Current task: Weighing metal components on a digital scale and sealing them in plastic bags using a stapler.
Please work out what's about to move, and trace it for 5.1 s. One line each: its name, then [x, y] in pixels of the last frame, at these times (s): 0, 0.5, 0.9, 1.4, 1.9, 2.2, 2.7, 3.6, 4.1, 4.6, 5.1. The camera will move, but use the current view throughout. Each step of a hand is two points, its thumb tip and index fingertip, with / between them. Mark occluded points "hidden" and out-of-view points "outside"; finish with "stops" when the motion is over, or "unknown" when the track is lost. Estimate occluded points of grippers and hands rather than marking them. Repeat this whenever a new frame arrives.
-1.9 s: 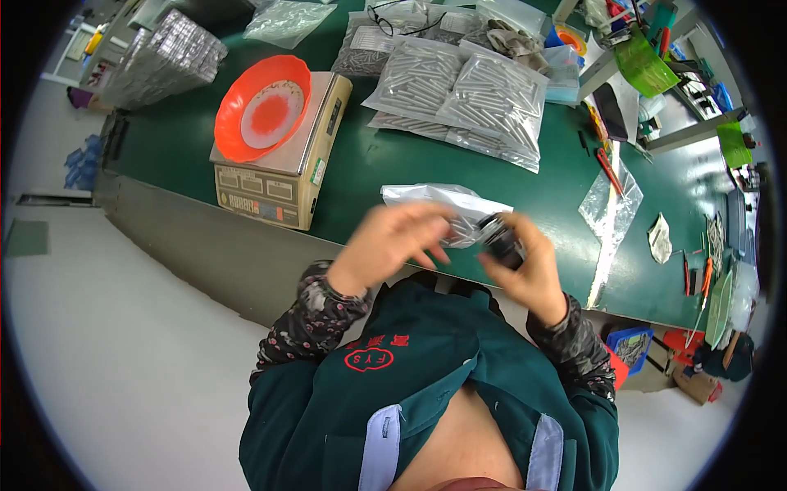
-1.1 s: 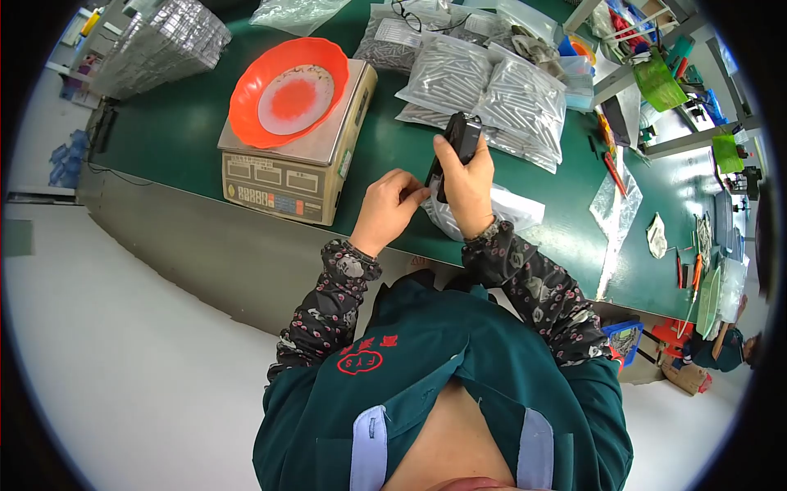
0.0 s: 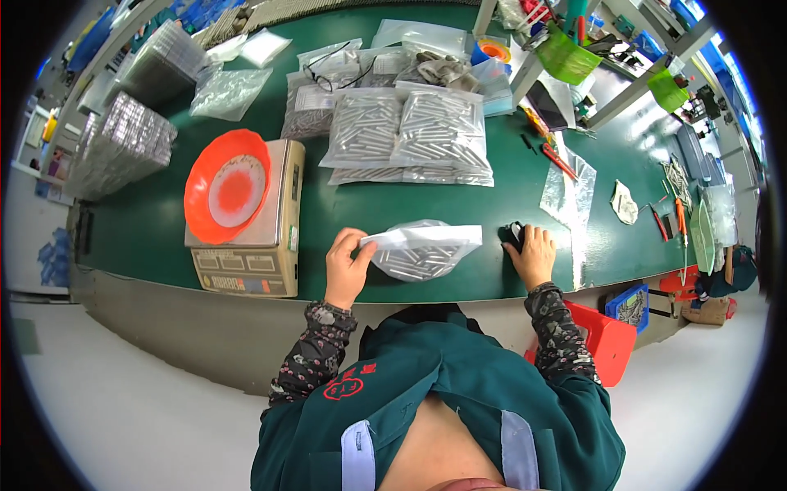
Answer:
black stapler: [514, 236] [529, 244] stops
folded plastic bag of metal pins: [421, 250] [410, 252] [445, 236] [524, 166] [503, 149] [514, 140] [551, 158] stops
left hand: [373, 246]/[364, 246] [406, 294]/[384, 228] [434, 270]/[409, 232] [514, 170]/[487, 142] [518, 199]/[522, 174] [479, 232]/[486, 209] [500, 281]/[511, 265] [614, 284]/[622, 276] [632, 257]/[638, 250] [632, 253]/[637, 245] [637, 253]/[640, 246]
right hand: [507, 247]/[526, 232] [423, 289]/[434, 218] [460, 259]/[461, 226] [540, 162]/[530, 164] [512, 143]/[531, 154] [484, 166]/[499, 136] [587, 336]/[586, 333] [603, 338]/[601, 337] [625, 338]/[623, 338] [677, 235]/[680, 232] [666, 227]/[668, 223]

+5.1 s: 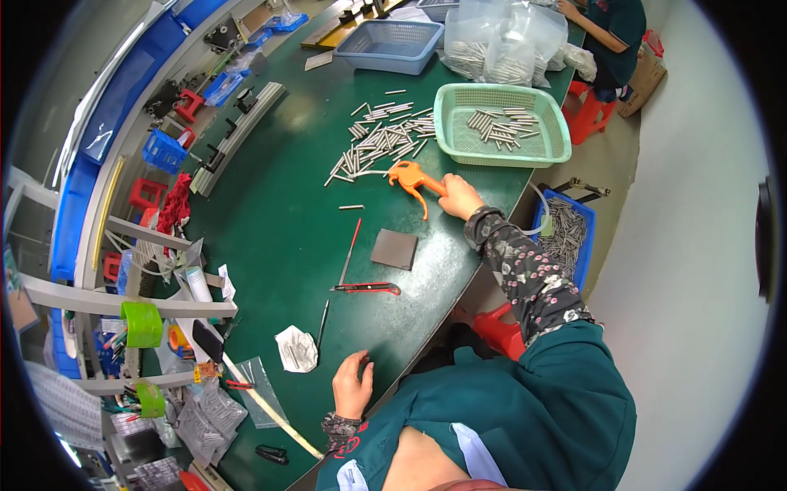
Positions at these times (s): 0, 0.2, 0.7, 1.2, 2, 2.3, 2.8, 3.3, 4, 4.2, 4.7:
orange air blow gun: [413, 178] [435, 181] [614, 248] [579, 211] [524, 195] [504, 198] [483, 242] hidden hidden hidden hidden
green plastic basket with metal pins: [502, 125] [502, 125] [502, 125] [502, 125] [502, 125] [502, 125] [500, 181] [506, 167] [460, 156] [400, 148] [387, 108]
left hand: [368, 366]/[365, 355] [372, 361]/[368, 349] [360, 350]/[360, 336] [399, 266]/[407, 244] [461, 235]/[468, 187] [437, 257]/[426, 227] [471, 245]/[480, 201] [442, 220]/[427, 177] [409, 183]/[366, 178] [383, 199]/[338, 196] [396, 191]/[363, 163]
right hand: [444, 199]/[446, 185] [462, 218]/[460, 205] [601, 261]/[582, 259] [555, 214]/[555, 225] [525, 194]/[520, 202] [513, 202]/[509, 210] [488, 247]/[486, 241] [578, 169]/[573, 172] [532, 172]/[519, 168] [464, 163]/[452, 158] [520, 122]/[516, 99]

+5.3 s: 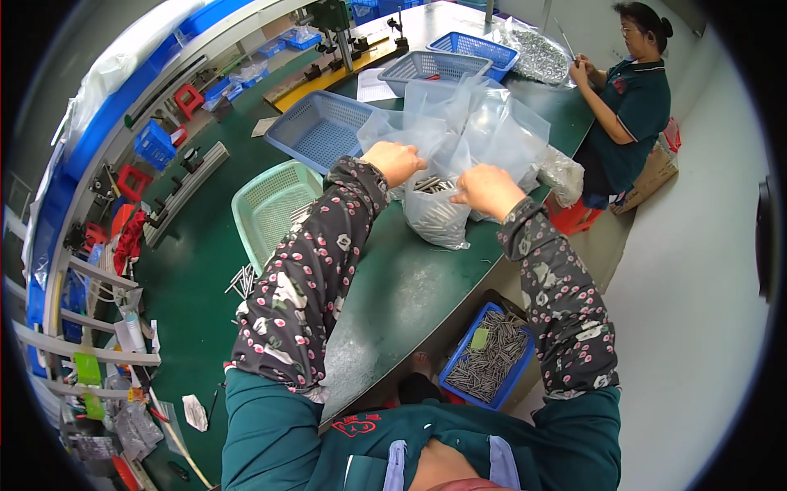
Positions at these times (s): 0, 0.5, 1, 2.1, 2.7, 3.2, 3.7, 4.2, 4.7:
translucent plastic bag of metal pins: [437, 203] [419, 259] [240, 474] outside [118, 481] [120, 473] stops
left hand: [403, 169]/[421, 163] [365, 289]/[358, 289] outside outside unknown
right hand: [457, 203]/[468, 196] [467, 234]/[474, 235] [244, 465]/[239, 463] [149, 489]/[144, 489] [103, 468]/[101, 466] [108, 465]/[108, 462] [112, 467]/[109, 466] [117, 463]/[115, 460] [124, 471]/[121, 468]

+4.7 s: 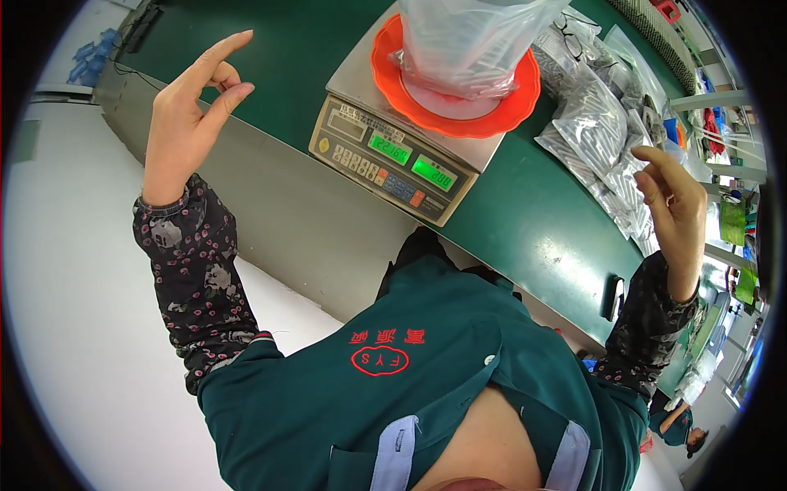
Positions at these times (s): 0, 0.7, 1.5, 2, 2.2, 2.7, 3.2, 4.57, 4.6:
translucent plastic bag of metal pins: [467, 44] [467, 44] [557, 20] [597, 266] [582, 284] [577, 289] [568, 281] [542, 270] [542, 270]
right hand: [640, 179]/[640, 157] [625, 93]/[624, 45] [636, 56]/[649, 57] [633, 300]/[639, 300] [614, 319]/[619, 321] [586, 333]/[622, 281] [600, 315]/[599, 310] [586, 270]/[576, 280] [586, 270]/[577, 281]

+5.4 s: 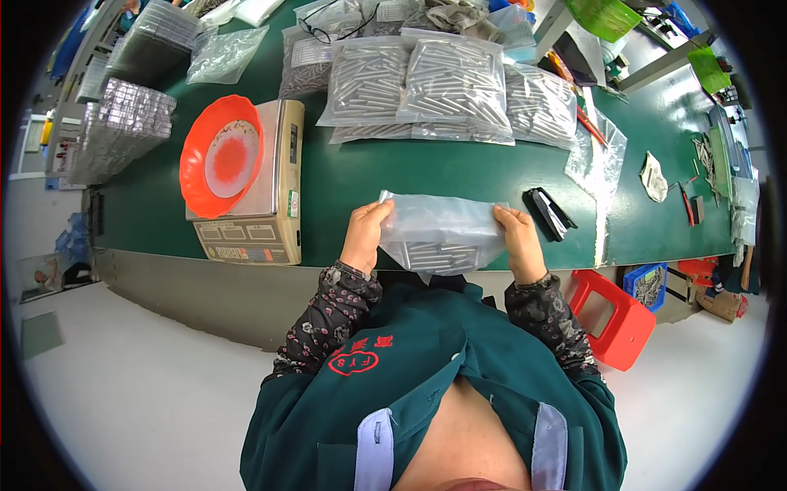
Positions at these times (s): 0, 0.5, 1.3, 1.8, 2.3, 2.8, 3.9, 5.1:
left hand: [388, 201]/[396, 211] [389, 200]/[394, 211] [386, 212]/[394, 212] [389, 214]/[394, 207] [390, 225]/[391, 206] [387, 227]/[385, 210] [387, 226]/[385, 223] [386, 241]/[389, 228]
right hand: [495, 208]/[489, 218] [507, 213]/[499, 222] [513, 221]/[499, 217] [514, 226]/[501, 216] [509, 234]/[504, 209] [513, 237]/[510, 218] [511, 230]/[509, 229] [509, 244]/[502, 231]

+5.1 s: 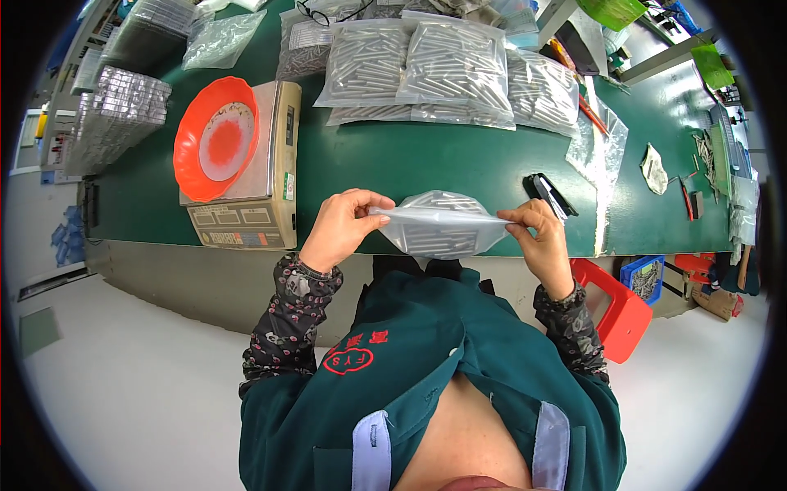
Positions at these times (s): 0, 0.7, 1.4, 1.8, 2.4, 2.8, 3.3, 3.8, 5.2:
black stapler: [550, 196] [550, 196] [550, 196] [550, 196] [576, 203] [523, 187] [525, 182] [491, 183] [495, 178]
left hand: [384, 223]/[388, 210] [385, 213]/[383, 206] [451, 226]/[446, 211] [446, 223]/[442, 210] [449, 221]/[446, 209] [457, 220]/[457, 204] [456, 221]/[455, 206] [433, 214]/[429, 205] [394, 210]/[393, 205]
right hand: [510, 229]/[503, 214] [504, 222]/[500, 218] [503, 222]/[499, 216] [507, 222]/[514, 192] [581, 196]/[577, 178] [507, 171]/[522, 179] [505, 162]/[522, 175] [470, 166]/[493, 176] [474, 158]/[494, 172]

